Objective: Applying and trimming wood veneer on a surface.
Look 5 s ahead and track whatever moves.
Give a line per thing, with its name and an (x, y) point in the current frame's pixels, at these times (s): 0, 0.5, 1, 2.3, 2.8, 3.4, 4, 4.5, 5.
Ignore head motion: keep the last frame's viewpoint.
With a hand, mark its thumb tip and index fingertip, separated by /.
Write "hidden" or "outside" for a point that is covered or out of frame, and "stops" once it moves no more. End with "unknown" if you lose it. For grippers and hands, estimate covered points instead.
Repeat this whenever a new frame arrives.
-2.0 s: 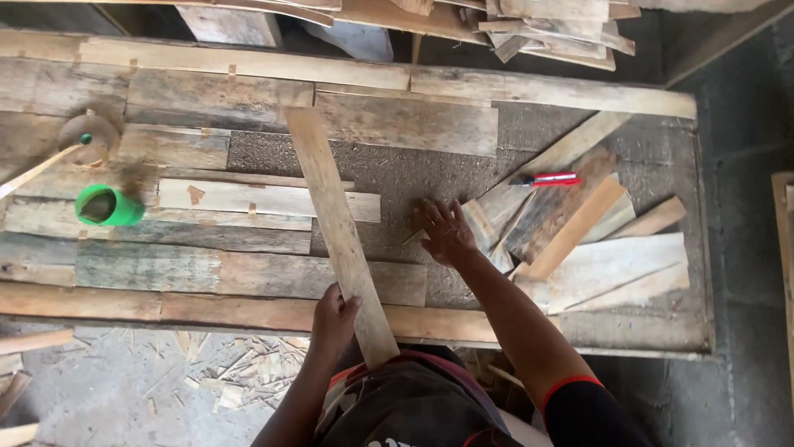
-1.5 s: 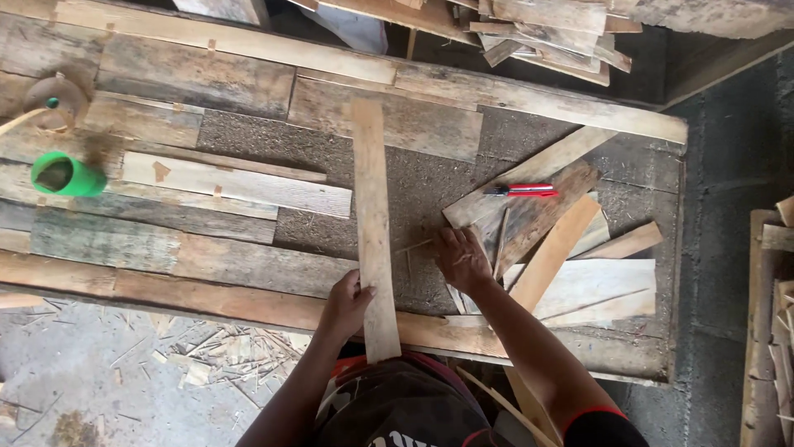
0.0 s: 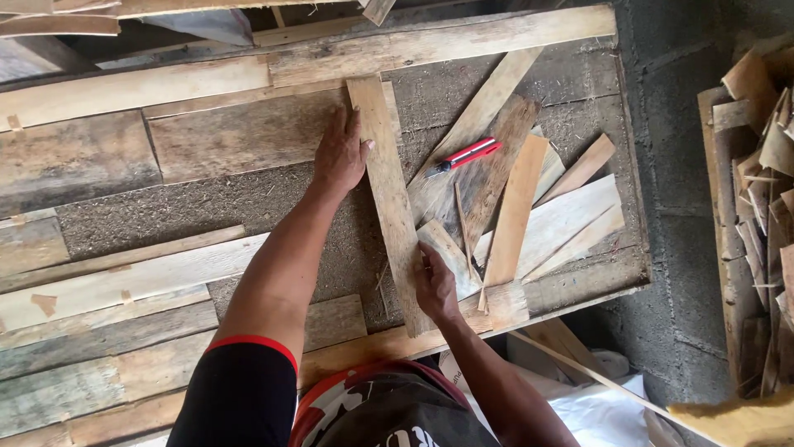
left hand: (371, 142)/(354, 108) (369, 142)/(353, 106) (368, 143)/(353, 106) (344, 131)/(315, 92) (339, 135)/(320, 95) (343, 135)/(349, 94) stops
right hand: (419, 263)/(420, 244) (418, 257)/(419, 239) (415, 258)/(417, 241) (390, 285)/(426, 244) (389, 280)/(420, 238) stops

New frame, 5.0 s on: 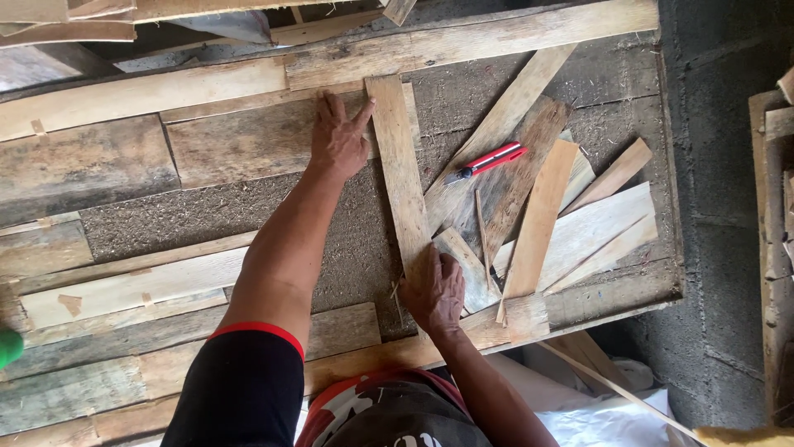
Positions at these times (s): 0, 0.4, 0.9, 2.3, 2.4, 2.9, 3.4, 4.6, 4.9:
red utility knife: (491, 160) (491, 160) (491, 160) (491, 160) (491, 160) (491, 160) (471, 165) (412, 111) (409, 110)
left hand: (364, 137)/(370, 92) (364, 139)/(370, 93) (387, 140)/(370, 93) (380, 126)/(375, 91) (375, 109)/(376, 92) (392, 104)/(380, 98) (386, 118)/(378, 110) (393, 142)/(390, 80) (395, 135)/(392, 81)
right hand: (404, 282)/(437, 243) (402, 285)/(438, 241) (401, 282)/(434, 239) (397, 286)/(432, 241) (395, 285)/(431, 240) (400, 274)/(424, 244) (487, 164)/(480, 153) (418, 124)/(418, 99) (416, 123)/(412, 95)

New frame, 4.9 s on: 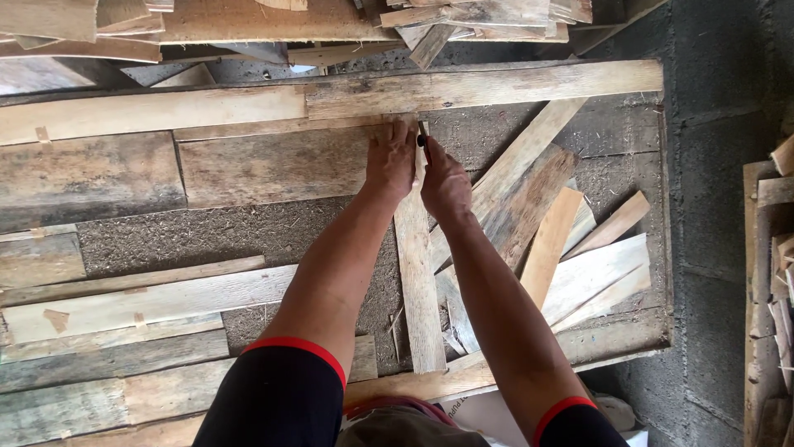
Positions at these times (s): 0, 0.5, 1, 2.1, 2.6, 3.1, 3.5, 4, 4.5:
red utility knife: (428, 153) (431, 167) (434, 207) (434, 159) (430, 155) (429, 162) (433, 194) (447, 229) (429, 154)
left hand: (408, 171)/(410, 119) (402, 171)/(408, 131) (415, 180)/(408, 130) (411, 182)/(410, 127) (410, 175)/(412, 120) (404, 176)/(411, 133) (404, 179)/(406, 136) (402, 175)/(406, 132) (407, 180)/(408, 122)
right hand: (432, 163)/(430, 135) (441, 176)/(430, 160) (440, 209)/(434, 196) (439, 168)/(438, 144) (433, 166)/(436, 139) (438, 168)/(431, 148) (440, 200)/(429, 190) (450, 235)/(443, 218) (436, 164)/(434, 140)

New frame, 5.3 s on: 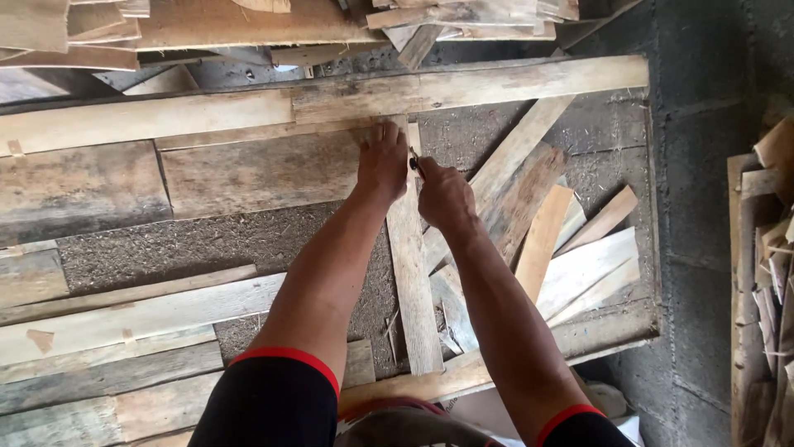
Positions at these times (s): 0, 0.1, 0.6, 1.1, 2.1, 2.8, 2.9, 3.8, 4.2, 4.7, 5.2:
long straight veneer strip: (407, 246) (407, 246) (407, 242) (407, 243) (405, 240) (415, 241) (418, 244) (509, 235) stops
red utility knife: (421, 173) (421, 182) (433, 164) (415, 145) (437, 228) (455, 262) (457, 263) (519, 277) stops
small narrow veneer offcut: hidden hidden hidden hidden hidden hidden hidden (408, 133) (407, 130) (410, 133) (426, 143)
left hand: (395, 176)/(397, 137) (393, 172)/(396, 134) (394, 172)/(397, 128) (396, 170)/(400, 114) (390, 168)/(393, 120) (404, 173)/(385, 113) (405, 170)/(382, 113) (353, 159)/(321, 116) stops
right hand: (430, 176)/(420, 169) (431, 185)/(420, 176) (436, 168)/(432, 152) (425, 154)/(417, 135) (440, 246)/(432, 218) (407, 287)/(444, 250) (412, 287)/(445, 252) (456, 216)/(468, 207) (399, 143)/(423, 133) (409, 136)/(415, 138) (431, 151)/(426, 151)

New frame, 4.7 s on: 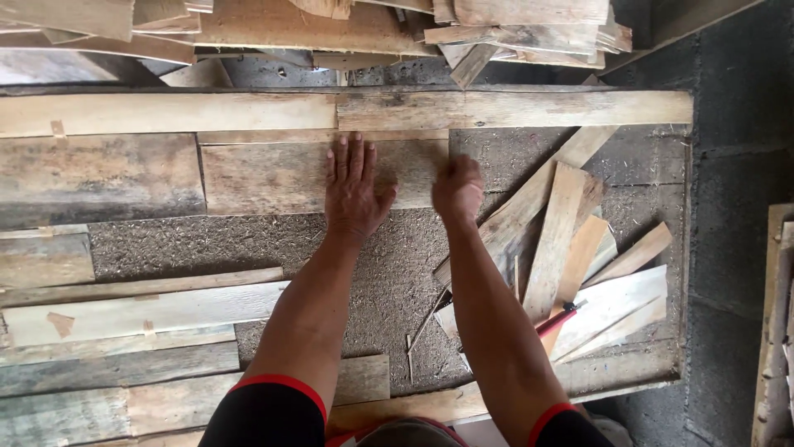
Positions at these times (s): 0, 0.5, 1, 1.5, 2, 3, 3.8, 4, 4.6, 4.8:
small narrow veneer offcut: (452, 161) (470, 173) hidden hidden hidden hidden hidden hidden hidden hidden
left hand: (395, 184)/(370, 140) (397, 182)/(366, 138) (396, 183)/(367, 141) (393, 183)/(367, 146) (383, 174)/(369, 144) (386, 174)/(360, 136) (386, 175)/(363, 139) (384, 174)/(362, 137) (385, 166)/(373, 127) (393, 169)/(375, 127)
right hand: (450, 164)/(454, 166) (473, 181)/(467, 181) (402, 171)/(405, 130) (383, 161)/(389, 121) (381, 164)/(390, 123) (386, 167)/(391, 125) stops

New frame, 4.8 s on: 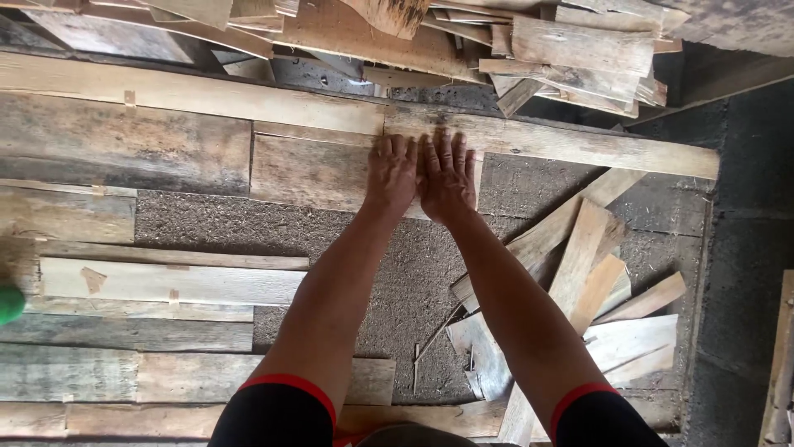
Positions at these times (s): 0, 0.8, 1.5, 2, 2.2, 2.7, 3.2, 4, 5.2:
brown paper tape scrap: (93, 281) (93, 281) (93, 281) (93, 281) (93, 281) (93, 281) (93, 281) (85, 254) (122, 381)
left hand: (419, 179)/(409, 137) (394, 163)/(398, 138) (332, 396)/(319, 372) outside/(257, 446) (239, 440)/(221, 434) outside outside (131, 246)/(112, 237) (153, 359)/(146, 335)
right hand: (419, 170)/(427, 134) (456, 358)/(471, 329) (484, 368)/(493, 346) (473, 368)/(475, 350) (467, 370)/(468, 350) (404, 390)/(408, 369) (377, 393)/(382, 373) (354, 391)/(361, 374) (165, 359)/(165, 349)

